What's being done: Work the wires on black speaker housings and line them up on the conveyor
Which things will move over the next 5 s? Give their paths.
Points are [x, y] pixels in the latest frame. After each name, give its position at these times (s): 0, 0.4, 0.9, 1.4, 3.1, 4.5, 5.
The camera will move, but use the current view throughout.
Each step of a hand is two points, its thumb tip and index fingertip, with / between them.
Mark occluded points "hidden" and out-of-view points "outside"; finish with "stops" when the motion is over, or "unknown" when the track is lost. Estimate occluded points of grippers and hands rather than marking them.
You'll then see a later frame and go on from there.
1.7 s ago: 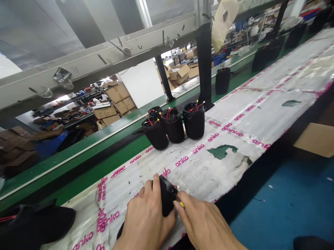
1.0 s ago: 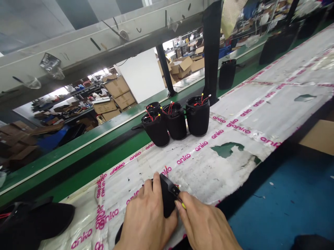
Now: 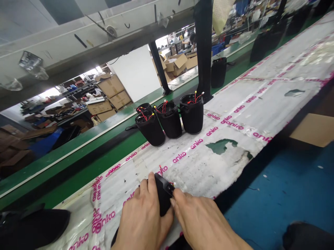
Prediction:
black speaker housing with wires: [158, 199] [157, 197] [161, 202] [151, 200] [135, 195] [132, 195] [155, 201]
yellow-handled snips: [174, 197] [189, 198] [185, 202] [183, 200] hidden hidden [186, 196]
left hand: [163, 201]/[152, 174] [162, 201]/[151, 173] [168, 204]/[162, 181] [159, 193]/[143, 165] [146, 192]/[115, 173] [135, 190]/[116, 169] [163, 215]/[160, 172]
right hand: [180, 202]/[176, 207] [185, 199]/[180, 199] [184, 204]/[181, 208] [180, 203]/[175, 204] unknown

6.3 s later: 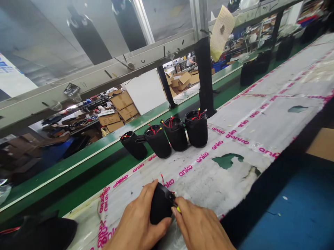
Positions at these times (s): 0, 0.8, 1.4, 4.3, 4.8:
black speaker housing with wires: [160, 206] [161, 207] [159, 203] [142, 148] [142, 148]
black speaker housing with wires: [134, 145] [134, 145] [134, 145] [168, 214] [175, 209]
yellow-handled snips: [177, 207] [175, 206] [175, 208] hidden [178, 214]
left hand: [163, 216]/[159, 181] [162, 219]/[159, 180] [165, 216]/[159, 181] [166, 212]/[157, 180] [168, 209]/[157, 178]

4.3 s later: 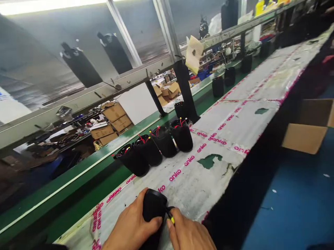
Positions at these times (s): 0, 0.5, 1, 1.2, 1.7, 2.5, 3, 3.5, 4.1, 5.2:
black speaker housing with wires: [153, 215] [155, 215] [156, 214] [156, 213] [156, 211] [156, 210] [157, 211] [158, 211] [159, 209] hidden
yellow-handled snips: hidden [170, 219] [168, 217] [167, 214] [167, 212] [165, 209] [168, 210] [170, 208] hidden hidden
left hand: [157, 218]/[148, 189] [158, 215]/[149, 187] [159, 210]/[148, 184] [160, 210]/[148, 185] [158, 208]/[146, 186] [159, 199]/[152, 187] [161, 199]/[153, 187] [163, 199]/[154, 188] [165, 200]/[155, 188] unknown

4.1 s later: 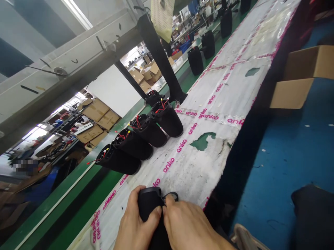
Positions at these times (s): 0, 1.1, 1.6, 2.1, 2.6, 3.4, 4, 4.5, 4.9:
black speaker housing with wires: [152, 215] hidden outside [98, 248] [104, 245] [103, 243] stops
right hand: [171, 208]/[166, 205] [132, 227]/[124, 225] [133, 232]/[118, 243] [128, 225]/[124, 234] [131, 224]/[128, 233] [136, 220]/[131, 229] [129, 221]/[130, 227] [132, 220]/[132, 227] [134, 220]/[133, 227]

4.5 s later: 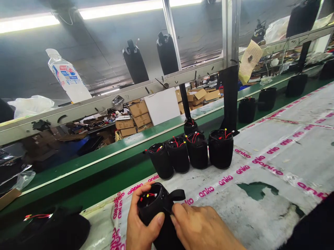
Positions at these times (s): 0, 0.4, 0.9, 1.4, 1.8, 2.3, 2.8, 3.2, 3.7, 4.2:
left hand: [163, 210]/[148, 189] [163, 210]/[149, 190] [164, 211]/[149, 195] [149, 206]/[144, 200] [150, 206]/[144, 203] [148, 206]/[144, 202] [150, 206]/[144, 202] [151, 207]/[146, 202] [153, 208]/[146, 204] [153, 210]/[147, 207]

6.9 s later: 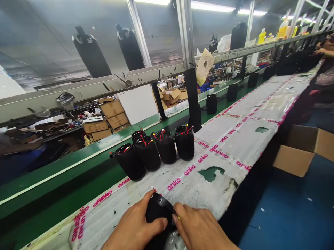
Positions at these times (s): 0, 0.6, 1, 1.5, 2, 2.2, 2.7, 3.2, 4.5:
black speaker housing with wires: [158, 215] [160, 215] [162, 212] [161, 213] [164, 214] [168, 216] [169, 217] [171, 218] [168, 214]
yellow-handled snips: [177, 217] [176, 216] [179, 219] [184, 222] [189, 226] [190, 225] [187, 226] hidden [184, 217]
left hand: [161, 219]/[156, 190] [164, 217]/[158, 190] [167, 217]/[157, 189] [166, 217]/[156, 189] [169, 222]/[161, 190] [171, 228]/[163, 190] [172, 227]/[163, 190] [173, 229]/[163, 190] [170, 224]/[162, 188]
right hand: [179, 215]/[177, 218] [181, 216]/[177, 217] [185, 217]/[179, 218] [185, 219]/[178, 216] [186, 224]/[185, 223] [188, 221]/[188, 226] [185, 226]/[185, 232] [193, 234]/[187, 233] [182, 219]/[185, 220]

